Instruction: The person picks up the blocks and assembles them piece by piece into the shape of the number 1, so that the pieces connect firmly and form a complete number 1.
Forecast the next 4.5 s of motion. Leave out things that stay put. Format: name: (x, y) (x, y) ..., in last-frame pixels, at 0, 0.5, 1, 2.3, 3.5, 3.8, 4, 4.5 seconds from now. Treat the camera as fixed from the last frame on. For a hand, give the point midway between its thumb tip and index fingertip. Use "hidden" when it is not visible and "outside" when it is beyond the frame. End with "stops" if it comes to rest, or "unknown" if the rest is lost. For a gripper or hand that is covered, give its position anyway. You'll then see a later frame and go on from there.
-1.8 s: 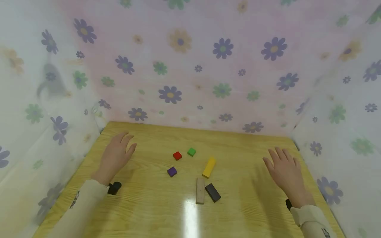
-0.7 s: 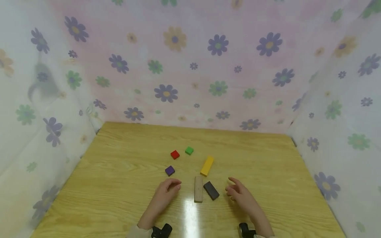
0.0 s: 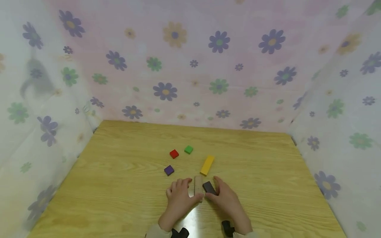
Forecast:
long plain wooden block: (198, 187) (195, 186) (189, 192) (192, 194) stops
black rectangular block: (210, 189) (211, 189) (211, 188) (205, 181) (200, 180) stops
left hand: (201, 188) (199, 190) (190, 194) (193, 195) stops
right hand: (213, 185) (214, 186) (212, 186) (207, 179) (200, 178) (199, 179) stops

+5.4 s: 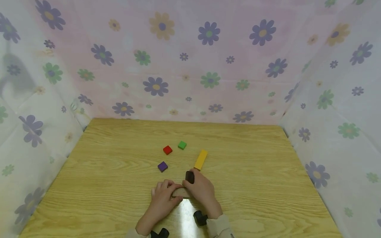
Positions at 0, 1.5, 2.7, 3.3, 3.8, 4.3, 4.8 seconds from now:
right hand: (190, 177) (189, 177) (190, 177) (190, 177) (192, 175) (199, 175) (203, 171)

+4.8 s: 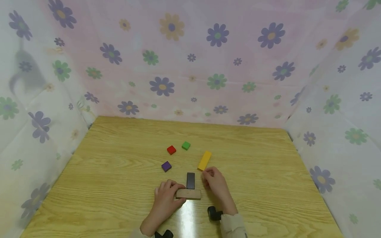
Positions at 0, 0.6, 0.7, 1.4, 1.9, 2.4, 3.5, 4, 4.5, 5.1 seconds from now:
long yellow block: (205, 161) (205, 161) (205, 161) (205, 159) (203, 158) (197, 158) (190, 159) stops
right hand: (207, 172) (211, 161) (211, 160) (207, 156) (206, 158) (202, 157) (193, 158) stops

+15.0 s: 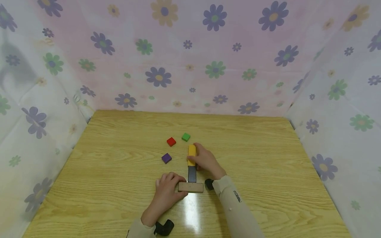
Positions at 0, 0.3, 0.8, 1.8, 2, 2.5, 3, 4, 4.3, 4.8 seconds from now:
right hand: (195, 150) (195, 151) (195, 151) (196, 150) (197, 149) (203, 142) (198, 138) (188, 138) (189, 138) (195, 136)

